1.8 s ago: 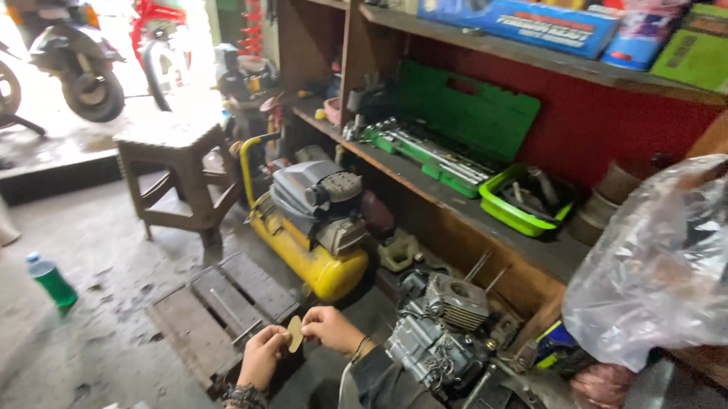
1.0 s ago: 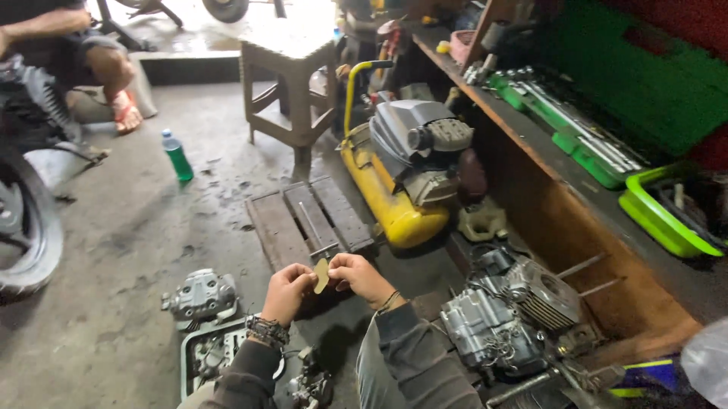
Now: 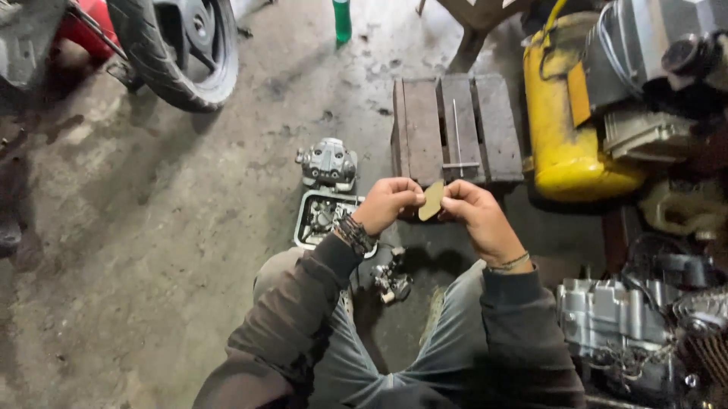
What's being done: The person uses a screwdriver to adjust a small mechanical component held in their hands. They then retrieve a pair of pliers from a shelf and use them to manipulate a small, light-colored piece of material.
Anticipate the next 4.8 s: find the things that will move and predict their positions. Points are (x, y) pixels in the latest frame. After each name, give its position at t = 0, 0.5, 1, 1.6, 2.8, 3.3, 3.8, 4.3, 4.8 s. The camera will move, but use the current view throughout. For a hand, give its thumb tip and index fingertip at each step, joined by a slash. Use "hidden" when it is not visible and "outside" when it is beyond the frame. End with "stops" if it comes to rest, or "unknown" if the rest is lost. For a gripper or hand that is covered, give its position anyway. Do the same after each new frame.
small tan gasket: (431, 200) (427, 209) (424, 215) (426, 216) (382, 176) (410, 178) (464, 196) (464, 206) (415, 207)
left hand: (422, 199)/(424, 199) (420, 208)/(422, 206) (418, 213)/(419, 213) (420, 212)/(421, 211) (378, 171)/(377, 171) (403, 173)/(402, 170) (461, 190)/(460, 188) (459, 200)/(458, 198) (409, 202)/(407, 199)
right hand: (442, 198)/(442, 200) (435, 208)/(436, 208) (433, 211)/(433, 208) (433, 214)/(434, 212) (458, 158)/(461, 163) (463, 165)/(469, 167) (483, 190)/(480, 183) (476, 200)/(475, 197) (427, 210)/(429, 207)

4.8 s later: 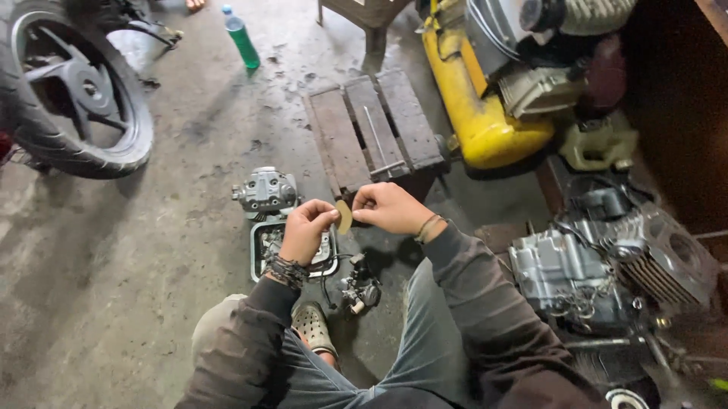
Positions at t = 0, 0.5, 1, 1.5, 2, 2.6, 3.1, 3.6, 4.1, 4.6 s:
small tan gasket: (344, 217) (358, 203) (364, 183) (382, 168) hidden hidden hidden hidden hidden hidden
left hand: (338, 213)/(337, 211) (355, 201)/(354, 200) (365, 190)/(361, 191) (366, 173)/(371, 175) unknown
right hand: (353, 217)/(356, 213) (363, 202)/(363, 201) (375, 172)/(377, 174) (392, 155)/(399, 165) unknown

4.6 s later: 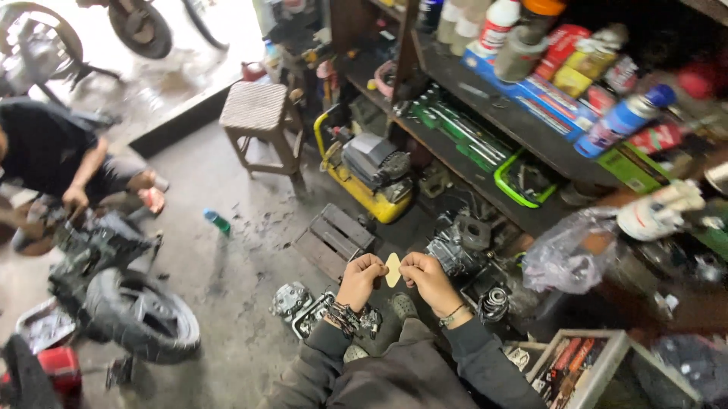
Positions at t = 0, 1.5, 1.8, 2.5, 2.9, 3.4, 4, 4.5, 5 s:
small tan gasket: (392, 269) (406, 282) (397, 278) (389, 281) (390, 285) (410, 287) (472, 301) (494, 316) (504, 331)
left hand: (387, 271)/(385, 274) (402, 279)/(402, 283) (392, 279)/(391, 284) (384, 282)/(384, 286) (387, 285)/(384, 289) (405, 286)/(403, 288) (466, 297)/(462, 299) (489, 309)/(484, 311) (504, 326)/(499, 327)
right hand: (403, 268)/(403, 272) (412, 281)/(411, 285) (405, 276)/(405, 280) (397, 281)/(396, 284) (398, 286)/(398, 289) (419, 288)/(416, 290) (479, 304)/(478, 312) (502, 321)/(501, 319) (511, 334)/(509, 334)

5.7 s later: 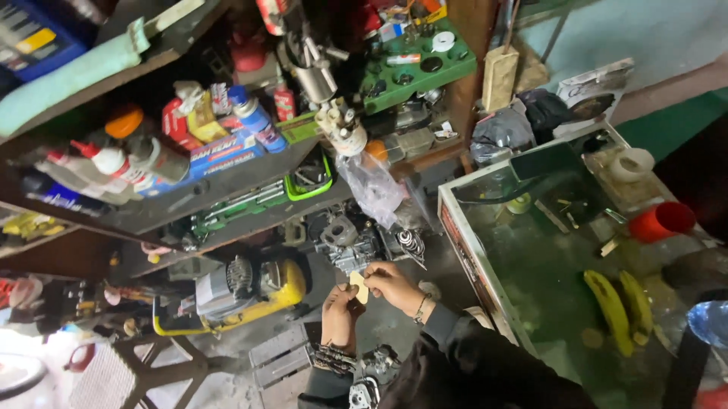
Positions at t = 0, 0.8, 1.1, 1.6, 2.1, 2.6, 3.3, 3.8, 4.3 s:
small tan gasket: (359, 287) (491, 155) (508, 158) (523, 130) (489, 80) (475, 74) (472, 82) (475, 77) (450, 90)
left hand: (353, 289)/(352, 293) (481, 159)/(480, 156) (504, 157)/(503, 154) (517, 129)/(514, 127) (490, 76)/(487, 82) (475, 68)/(471, 72) (472, 74)/(469, 77) (476, 69)/(471, 81) (450, 82)/(444, 89)
right hand: (364, 281)/(371, 285) (504, 148)/(510, 162) (515, 159)/(507, 160) (531, 131)/(528, 139) outside outside outside outside outside

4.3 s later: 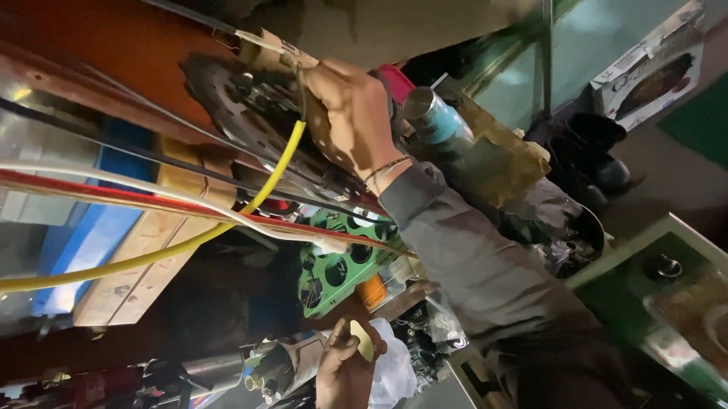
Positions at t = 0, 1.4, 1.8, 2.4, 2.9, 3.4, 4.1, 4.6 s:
small tan gasket: (362, 340) (482, 367) outside outside outside outside outside outside
black cordless impact driver: hidden (452, 276) outside outside outside outside outside outside
left hand: (355, 338)/(358, 331) (469, 360)/(464, 356) outside outside outside outside outside outside
right hand: (305, 74)/(308, 97) (433, 207)/(441, 189) outside outside outside outside outside outside

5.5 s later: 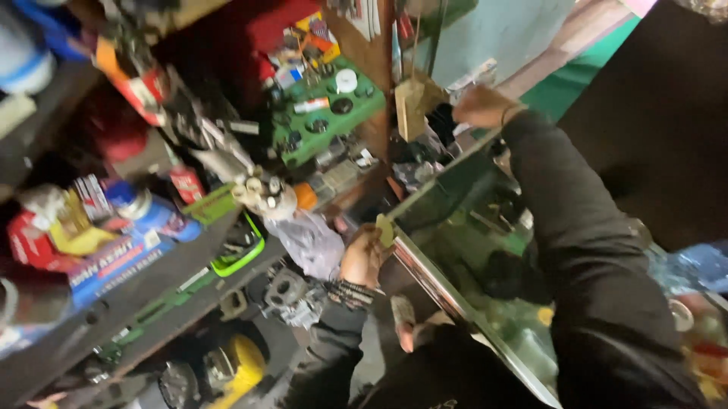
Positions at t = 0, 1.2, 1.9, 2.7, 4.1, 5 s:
small tan gasket: (386, 231) (372, 70) (365, 86) (370, 86) (376, 89) (391, 83)
red-handled punch pliers: hidden outside outside outside outside (503, 20)
left hand: (379, 233)/(380, 228) (370, 70)/(368, 71) (362, 86)/(361, 78) (367, 86)/(370, 76) (372, 90)/(375, 84) (385, 86)/(386, 82)
right hand: (449, 94)/(452, 97) outside outside outside outside (524, 31)/(511, 21)

